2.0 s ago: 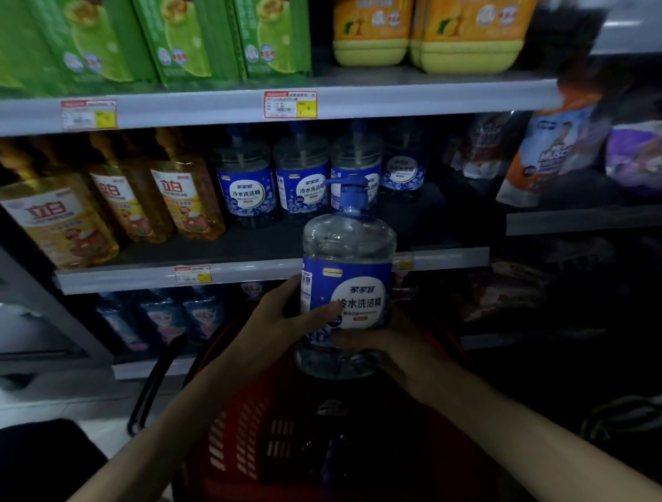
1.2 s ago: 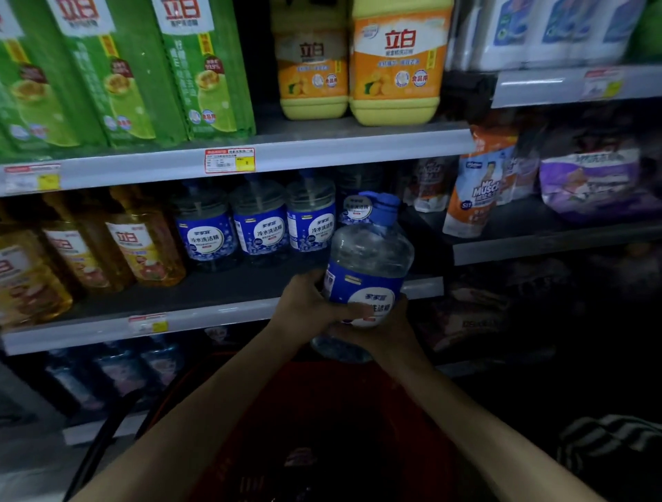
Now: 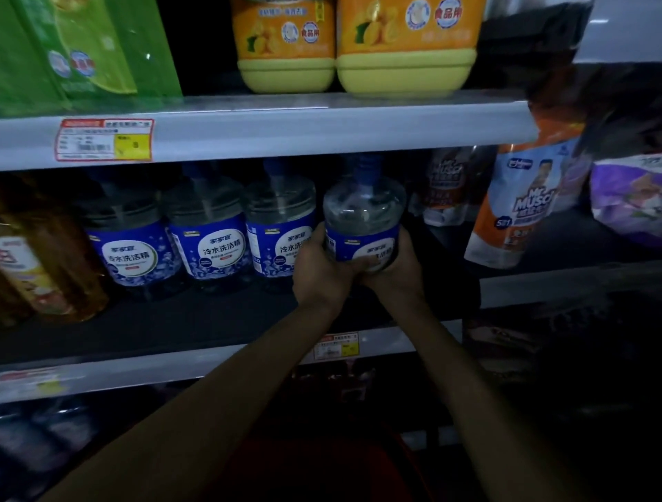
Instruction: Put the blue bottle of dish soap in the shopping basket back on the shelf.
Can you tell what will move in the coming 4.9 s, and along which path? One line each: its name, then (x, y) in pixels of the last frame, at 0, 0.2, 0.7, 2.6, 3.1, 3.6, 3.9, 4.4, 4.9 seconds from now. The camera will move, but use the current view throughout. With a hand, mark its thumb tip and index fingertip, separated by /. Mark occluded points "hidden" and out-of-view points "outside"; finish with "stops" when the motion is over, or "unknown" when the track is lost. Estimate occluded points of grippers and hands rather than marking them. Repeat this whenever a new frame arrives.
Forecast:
red shopping basket: (321, 471) (321, 471) (321, 471) (321, 471) (257, 486) outside outside outside outside
left hand: (378, 261)/(342, 225) (371, 253)/(334, 223) (356, 256)/(333, 232) unknown

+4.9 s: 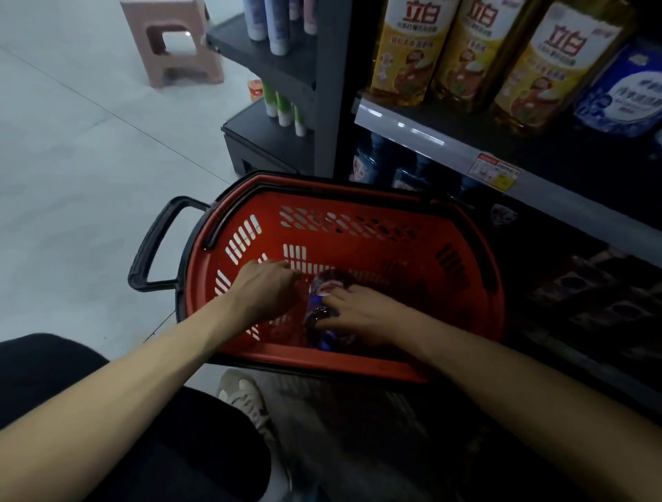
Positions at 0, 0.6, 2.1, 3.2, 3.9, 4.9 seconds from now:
clear dish soap bottle with blue label: (329, 308) (302, 291) (397, 204) (448, 219) (565, 171) outside
left hand: (304, 287)/(303, 271) (281, 278)/(272, 269) (370, 258)/(386, 180) (445, 236)/(411, 197) (538, 198)/(506, 150) outside
right hand: (346, 325)/(328, 323) (321, 323)/(309, 306) (380, 173)/(378, 142) (406, 292)/(417, 231) (504, 237)/(503, 186) (646, 167)/outside

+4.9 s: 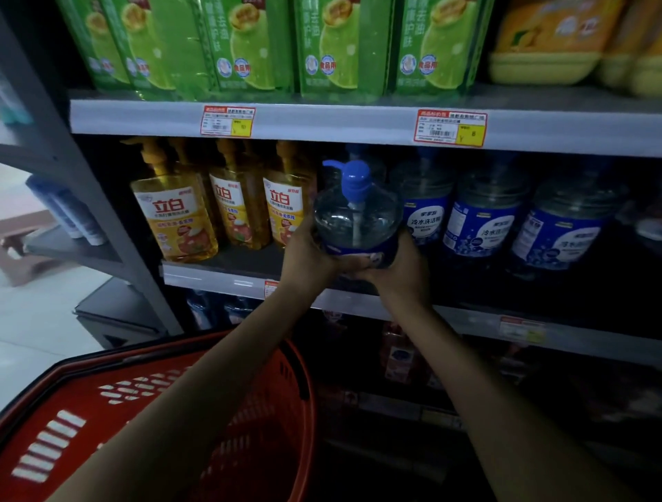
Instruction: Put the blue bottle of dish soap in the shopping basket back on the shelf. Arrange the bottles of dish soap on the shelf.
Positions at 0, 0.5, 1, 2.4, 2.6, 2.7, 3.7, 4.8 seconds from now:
red shopping basket: (165, 424) (165, 424) (165, 424) (165, 424) (165, 424) (158, 455) (53, 454) (3, 435)
left hand: (368, 261)/(334, 216) (373, 241)/(343, 214) (349, 267)/(328, 243) (117, 458)/(112, 388) unknown
right hand: (348, 268)/(382, 224) (344, 252)/(388, 216) (351, 271)/(377, 246) (215, 417)/(222, 349) (235, 485)/(254, 421) (241, 475)/(258, 420) (123, 449)/(152, 438) (184, 283)/(199, 268)

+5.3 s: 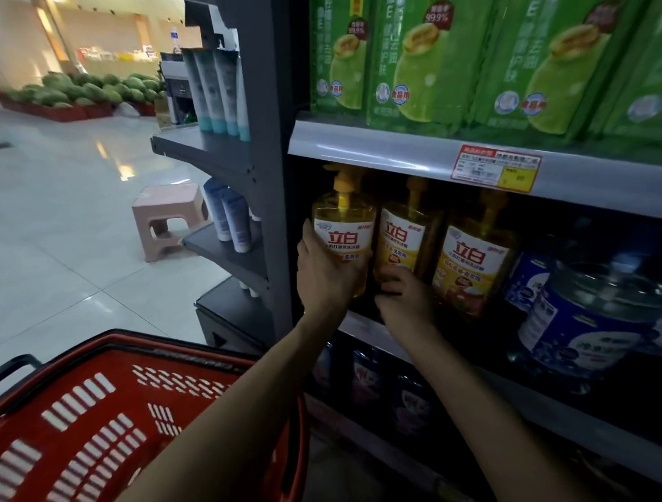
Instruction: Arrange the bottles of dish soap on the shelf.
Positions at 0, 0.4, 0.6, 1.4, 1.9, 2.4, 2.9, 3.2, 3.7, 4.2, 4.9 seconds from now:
yellow pump bottle of dish soap: (342, 240) (343, 244) (344, 245) (329, 244) (337, 242) stops
left hand: (375, 250)/(312, 220) (356, 262)/(314, 243) (348, 274)/(321, 254) (332, 269)/(322, 245) (338, 267)/(328, 242) (334, 271)/(325, 244) (375, 289)/(376, 272) (385, 275)/(381, 256) (406, 262)/(389, 235) (406, 255)/(389, 235) (415, 288)/(389, 240)
right hand: (381, 299)/(380, 270) (362, 295)/(367, 257) (350, 295)/(360, 258) (336, 286)/(356, 255) (340, 288)/(358, 253) (343, 296)/(360, 257) (390, 298)/(405, 272) (394, 300)/(420, 266) (404, 305)/(417, 265) (409, 301)/(419, 266) (420, 307)/(429, 264)

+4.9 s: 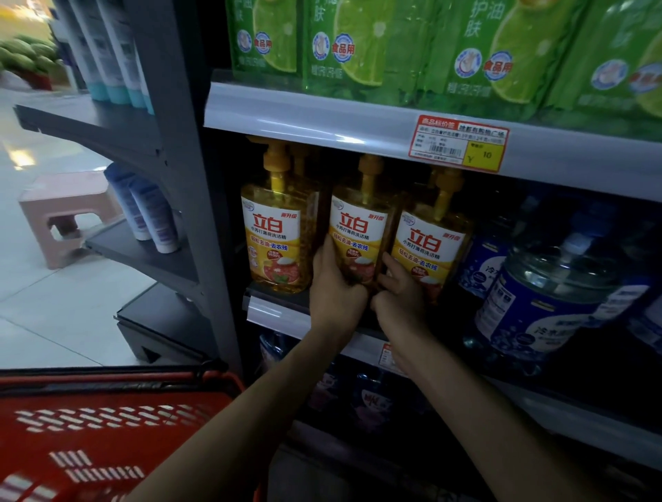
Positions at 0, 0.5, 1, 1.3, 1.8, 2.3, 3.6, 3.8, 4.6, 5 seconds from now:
left hand: (370, 283)/(339, 231) (361, 285)/(334, 238) (366, 288)/(345, 248) (368, 291)/(366, 268) (412, 286)/(400, 256) (426, 284)/(412, 256) (414, 294)/(397, 269) (416, 299)/(395, 268) (379, 281)/(367, 256) (364, 272)/(344, 242)
right hand: (376, 303)/(382, 254) (372, 303)/(378, 254) (362, 294)/(370, 251) (399, 315)/(390, 289) (426, 310)/(441, 277) (433, 322)/(439, 269) (415, 301)/(421, 277) (420, 300)/(423, 273) (413, 294)/(420, 274) (371, 297)/(376, 253)

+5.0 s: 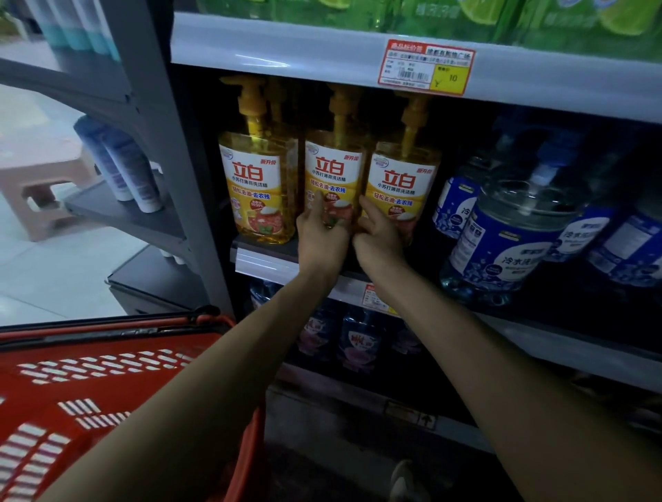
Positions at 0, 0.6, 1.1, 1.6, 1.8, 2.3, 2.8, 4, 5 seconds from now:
clear dish soap bottle with blue label: (510, 236) (510, 236) (510, 236) (510, 236) (510, 236) (510, 236) (510, 236) (505, 238) (493, 234)
yellow pump bottle of dish soap: (258, 184) (258, 184) (258, 186) (254, 182) (255, 179) (253, 183) (249, 186) (278, 185) (278, 185)
left hand: (346, 217)/(326, 192) (334, 217)/(325, 202) (259, 207)/(233, 190) (273, 213)/(246, 192) (269, 210)/(245, 196) (266, 208)/(249, 196) (286, 228)/(258, 201) (535, 252)/(498, 209) (489, 248)/(458, 228)
right hand: (353, 242)/(358, 200) (334, 229)/(345, 208) (287, 227)/(302, 207) (275, 237)/(286, 213) (272, 232)/(280, 209) (278, 246)/(284, 207) (305, 244)/(315, 208) (554, 280)/(568, 267) (489, 277)/(534, 233)

